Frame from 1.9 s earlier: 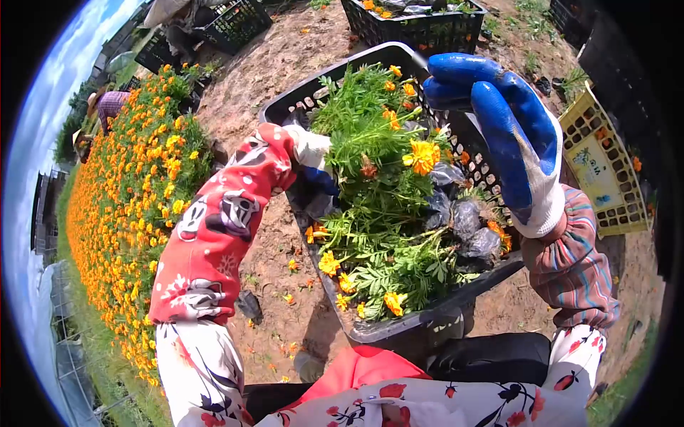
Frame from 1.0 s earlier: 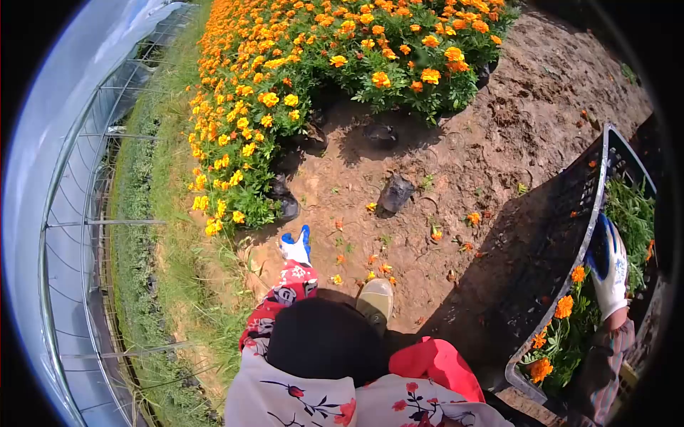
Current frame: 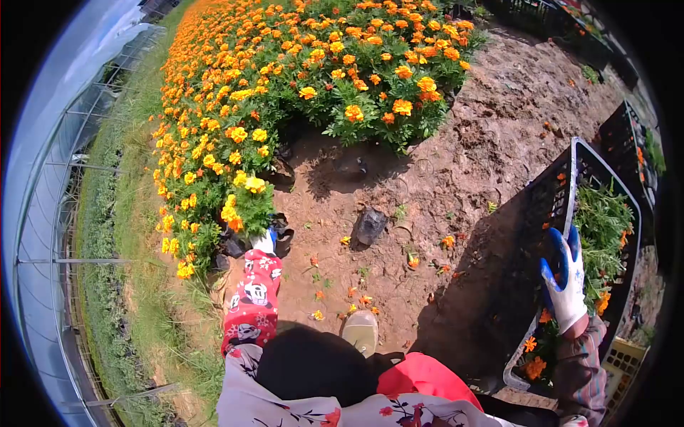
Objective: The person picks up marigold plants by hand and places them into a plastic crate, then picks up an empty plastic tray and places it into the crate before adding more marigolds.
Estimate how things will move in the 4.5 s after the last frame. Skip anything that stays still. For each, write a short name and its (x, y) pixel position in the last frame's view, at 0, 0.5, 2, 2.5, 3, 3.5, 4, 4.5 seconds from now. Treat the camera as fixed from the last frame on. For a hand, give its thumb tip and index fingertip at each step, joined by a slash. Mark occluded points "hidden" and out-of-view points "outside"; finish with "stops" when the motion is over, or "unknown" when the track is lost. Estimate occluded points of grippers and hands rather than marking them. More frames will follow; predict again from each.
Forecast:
marigold bunch in black bags: (251, 213) (447, 250) (561, 270) (588, 274) (606, 334) (586, 287) (583, 283) (579, 288)
left hand: (277, 212)/(282, 204) (452, 253)/(463, 238) (559, 245)/(560, 245) (566, 286)/(578, 271) (604, 325)/(612, 308) (562, 302)/(574, 281) (542, 300)/(553, 283) (481, 253)/(487, 235)
right hand: (552, 264)/(558, 230) (521, 285)/(528, 256) (603, 309)/(604, 299) (627, 297)/(623, 282) unknown

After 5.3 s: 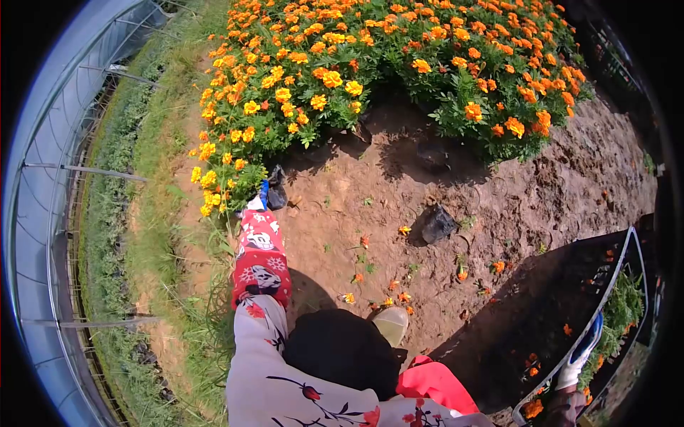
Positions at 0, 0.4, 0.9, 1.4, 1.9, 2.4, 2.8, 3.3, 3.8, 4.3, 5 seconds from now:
marigold bunch in black bags: (244, 181) (256, 188) (345, 132) (628, 316) (565, 391) (560, 387) (554, 390) stops
left hand: (277, 201)/(259, 199) (272, 192)/(264, 190) (363, 136)/(375, 129) (601, 360)/(594, 347) (544, 396)/(574, 377) (543, 389)/(560, 382) (512, 189)/(509, 160) (505, 143)/(507, 147) (460, 112)/(462, 93) (490, 123)/(493, 120) (494, 133)/(504, 130)

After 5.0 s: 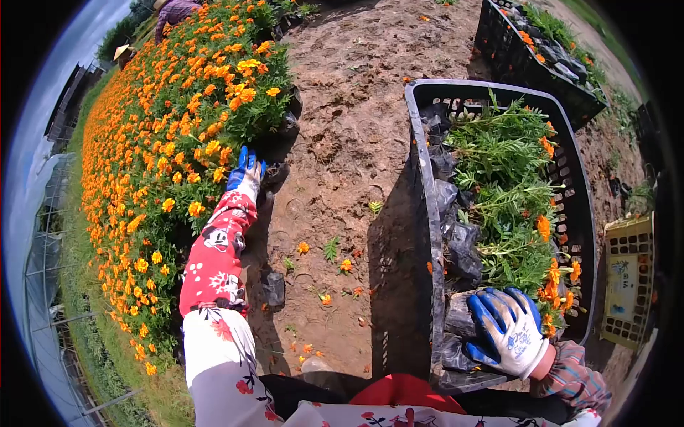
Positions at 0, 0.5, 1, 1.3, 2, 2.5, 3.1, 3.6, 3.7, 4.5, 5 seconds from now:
marigold bunch in black bags: (230, 155) (237, 196) (287, 153) (509, 102) (382, 233) (229, 194) (491, 141) (499, 140) stops
left hand: (252, 179)/(260, 165) (275, 201)/(272, 191) (281, 183)/(300, 119) (537, 141)/(550, 79) (398, 321)/(517, 225) (214, 274)/(239, 195) (521, 162)/(527, 132) (298, 262)/(297, 237) (274, 264)/(273, 242) (210, 197)/(203, 191) (255, 215)/(263, 196)
right hand: (476, 347)/(477, 303) (477, 348)/(481, 301) (482, 348)/(488, 311) (515, 354)/(530, 301) (502, 243)/(500, 206) (604, 139)/(613, 124) (576, 224)/(583, 197) (584, 211)/(595, 182) (581, 211)/(593, 181) (581, 219)/(597, 197) (580, 219)/(596, 197)

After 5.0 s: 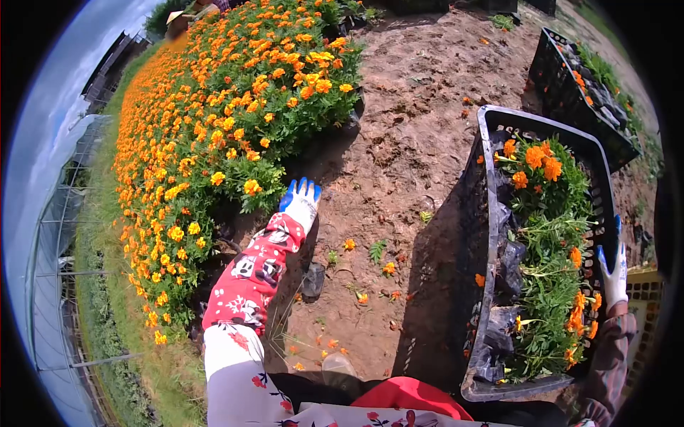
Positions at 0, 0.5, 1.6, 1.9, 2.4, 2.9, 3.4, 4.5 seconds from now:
marigold bunch in black bags: (254, 181) (257, 167) (588, 206) (565, 205) (559, 234) stops
marigold bunch in black bags: hidden hidden hidden hidden hidden (199, 237) (207, 257) (292, 250)
left hand: (308, 204)/(318, 187) (279, 177)/(283, 167) (576, 218)/(600, 191) (578, 252)/(577, 238) (336, 271)/(335, 253) (225, 231)/(226, 219) (230, 248)/(227, 250) (305, 263)/(298, 243)
right hand: (604, 257)/(620, 239) (605, 260)/(621, 240) (622, 250)/(622, 228) (598, 258)/(614, 231) (609, 244)/(620, 219) (608, 244)/(620, 219) (610, 246)/(621, 225) (342, 276)/(348, 229)

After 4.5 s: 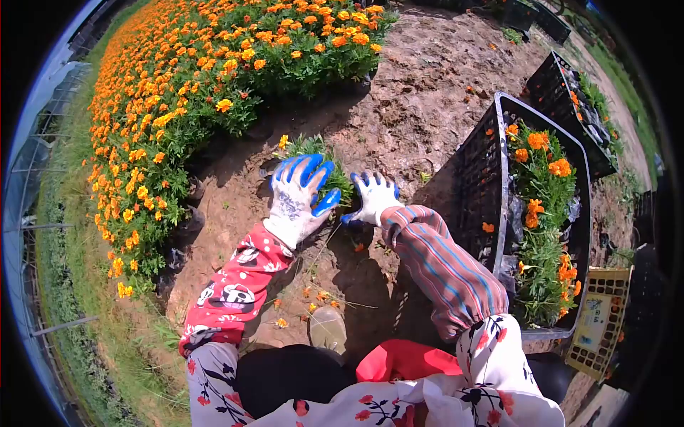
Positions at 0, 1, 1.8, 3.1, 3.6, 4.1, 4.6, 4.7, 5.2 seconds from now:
marigold bunch in black bags: (315, 176) (322, 188) (329, 190) (314, 131) (604, 166) (543, 265) (554, 264) (551, 276) (562, 278)
left hand: (329, 190)/(331, 165) (317, 189)/(305, 179) (303, 182)/(303, 165) (249, 166)/(252, 156) (302, 187)/(307, 179) (329, 228)/(331, 224) (199, 223)/(185, 231) (197, 214)/(187, 220) (191, 218)/(177, 224)
right hand: (346, 220)/(356, 174) (346, 216)/(357, 190) unknown

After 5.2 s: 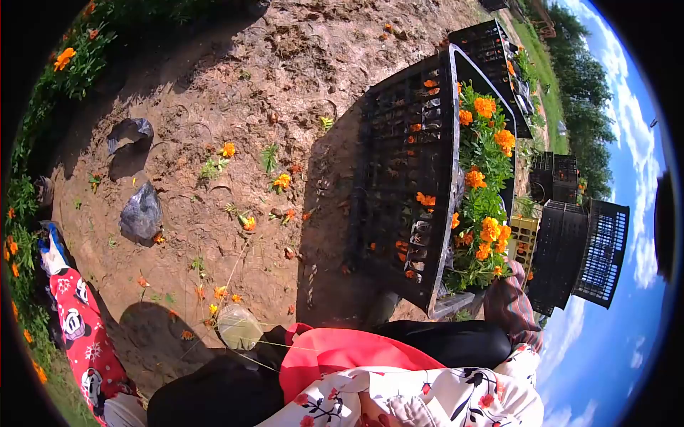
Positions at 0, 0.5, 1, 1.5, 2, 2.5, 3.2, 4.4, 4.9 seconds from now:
marigold bunch in black bags: (483, 176) (483, 176) (483, 176) (483, 176) (483, 176) (490, 176) (573, 182) (522, 165) (528, 180)
marigold bunch in black bags: (483, 237) (479, 238) (563, 245) (543, 248) (536, 243) (535, 246) (541, 247) (535, 257) (491, 275)
left hand: (51, 228)/(41, 242) (49, 225)/(46, 235) (77, 199)/(77, 195) (516, 278)/(545, 246) (523, 262)/(524, 234) (480, 204)/(502, 174) (570, 184)/(587, 173) (517, 184)/(538, 181) (526, 197)/(537, 195)
right hand: (512, 263)/(510, 251) (513, 231)/(507, 220) (550, 229)/(542, 218) (539, 239)/(536, 226) (532, 238)/(532, 226) (534, 238)/(531, 224) (536, 237)/(536, 226) (536, 248)/(535, 235) (489, 261)/(490, 253)

